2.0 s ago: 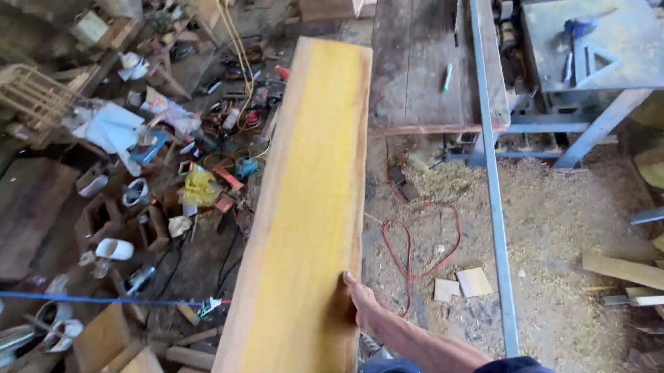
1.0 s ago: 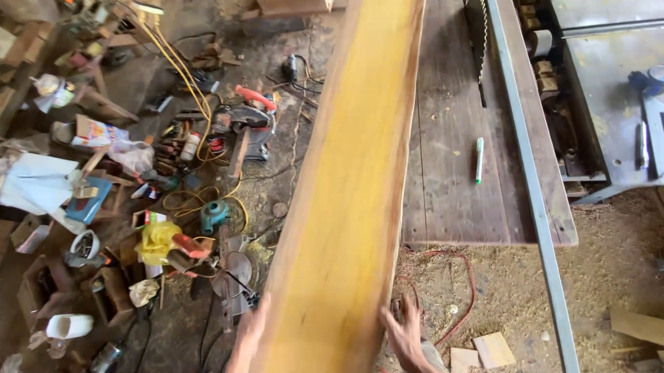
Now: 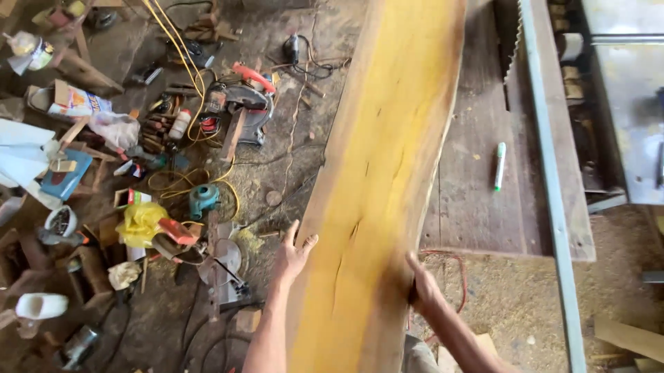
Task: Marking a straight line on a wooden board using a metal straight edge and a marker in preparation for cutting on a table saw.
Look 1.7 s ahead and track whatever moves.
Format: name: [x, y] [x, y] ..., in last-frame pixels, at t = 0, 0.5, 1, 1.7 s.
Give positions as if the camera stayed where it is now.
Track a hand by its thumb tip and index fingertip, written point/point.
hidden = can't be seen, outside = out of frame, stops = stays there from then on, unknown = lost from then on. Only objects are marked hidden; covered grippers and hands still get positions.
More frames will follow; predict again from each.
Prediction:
long yellow wooden board: [386, 145] [370, 228] [430, 161] [431, 151]
left hand: [318, 235]/[296, 225] outside [371, 357]/[370, 361] [378, 351]/[366, 356]
right hand: [402, 252]/[395, 265] outside [489, 359]/outside [507, 356]/[507, 357]

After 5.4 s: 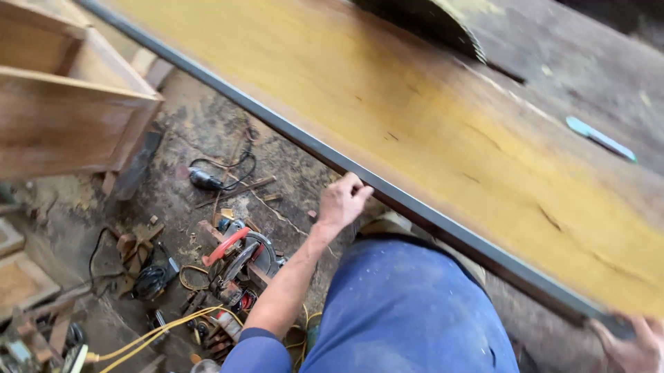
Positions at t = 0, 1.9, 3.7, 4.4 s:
long metal straight edge: [379, 186] [284, 135] [203, 83] [309, 150]
left hand: [369, 189]/[359, 192] [336, 168]/[334, 146] [172, 72]/[167, 55] [191, 76]/[195, 61]

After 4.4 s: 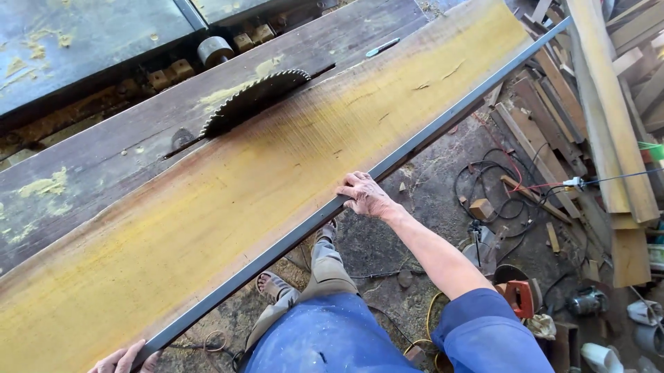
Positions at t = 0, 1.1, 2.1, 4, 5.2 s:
long metal straight edge: [322, 218] [174, 327] [197, 314] [146, 348] [431, 121]
left hand: [154, 354]/[140, 340] [163, 348]/[139, 341] [141, 357]/[126, 355] [219, 310]/[217, 300] [396, 147]/[406, 141]
right hand: [345, 206]/[335, 192] [316, 217]/[308, 201] [326, 220]/[320, 209] unknown

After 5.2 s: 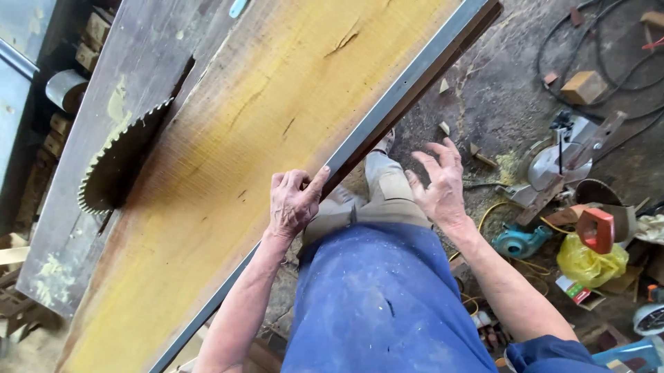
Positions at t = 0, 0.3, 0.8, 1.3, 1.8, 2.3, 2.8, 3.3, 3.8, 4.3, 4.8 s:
long metal straight edge: [337, 166] [339, 160] [331, 157] [359, 119] [440, 89] [440, 89] [480, 21] [472, 20] [471, 8] [461, 19] [455, 29]
white marker with green end: [242, 3] [242, 3] outside [215, 28] [421, 169] outside outside outside outside outside outside
pale green marker cap: [237, 10] [237, 10] [236, 6] [202, 46] [355, 187] hidden hidden hidden hidden hidden hidden
left hand: [316, 181]/[327, 171] [318, 181]/[330, 169] [317, 183]/[327, 170] [308, 180]/[302, 166] [357, 190]/[351, 186] [392, 197]/[382, 219] [458, 30]/outside [430, 57]/[467, 17] [431, 57]/[458, 25] [430, 56]/[458, 26] [425, 66]/[458, 29]
right hand: [406, 173]/[412, 155] [409, 175]/[416, 160] outside [223, 25]/[232, 28] [381, 155]/[376, 173] outside outside outside outside outside outside

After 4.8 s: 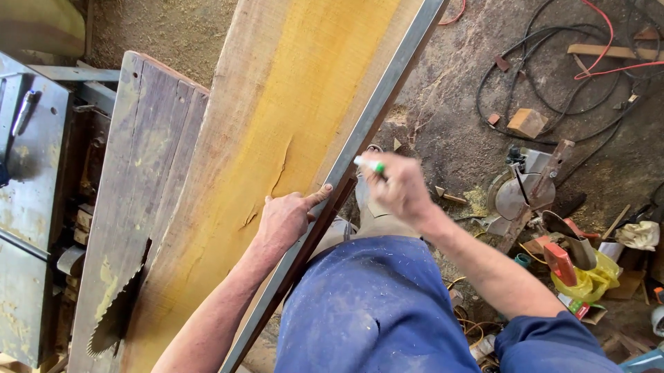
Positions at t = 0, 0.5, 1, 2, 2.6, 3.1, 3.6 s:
long metal straight edge: [330, 186] [322, 203] [293, 252] [289, 253] [289, 253] [278, 281] [275, 285]
white marker with green end: [368, 164] [364, 170] [302, 272] [369, 274] [269, 287] [304, 290] [303, 273]
left hand: [312, 220]/[330, 190] [313, 216]/[330, 189] [324, 196]/[321, 193] [226, 227]/[217, 219] [279, 283]/[273, 280] [305, 288]/[301, 281] [302, 272]/[298, 266]
right hand: [365, 166]/[361, 174] [358, 171]/[359, 160] [298, 273]/[296, 264] [364, 271]/[362, 267] [267, 295]/[256, 277] [316, 226]/[264, 200] [316, 219]/[261, 200]

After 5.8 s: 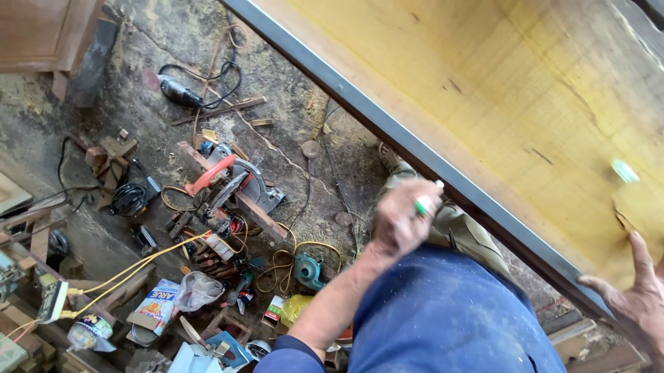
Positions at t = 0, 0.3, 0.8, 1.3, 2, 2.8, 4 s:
long metal straight edge: [415, 147] [411, 142] [410, 134] [384, 134] [294, 48] [282, 34] [272, 24]
white marker with green end: [427, 198] [291, 83] [307, 141] [312, 146] [252, 57] [264, 66] outside
left hand: [434, 196]/[434, 183] [294, 78]/[301, 78] [306, 140]/[304, 133] [318, 147]/[312, 139] [256, 54]/[257, 46] [263, 64]/[264, 49] outside
right hand: [581, 280]/[630, 231] [585, 286]/[633, 233] [582, 281]/[633, 232] [453, 179]/[465, 145] [351, 90]/[356, 58] [349, 84]/[357, 57] [356, 92]/[368, 64]

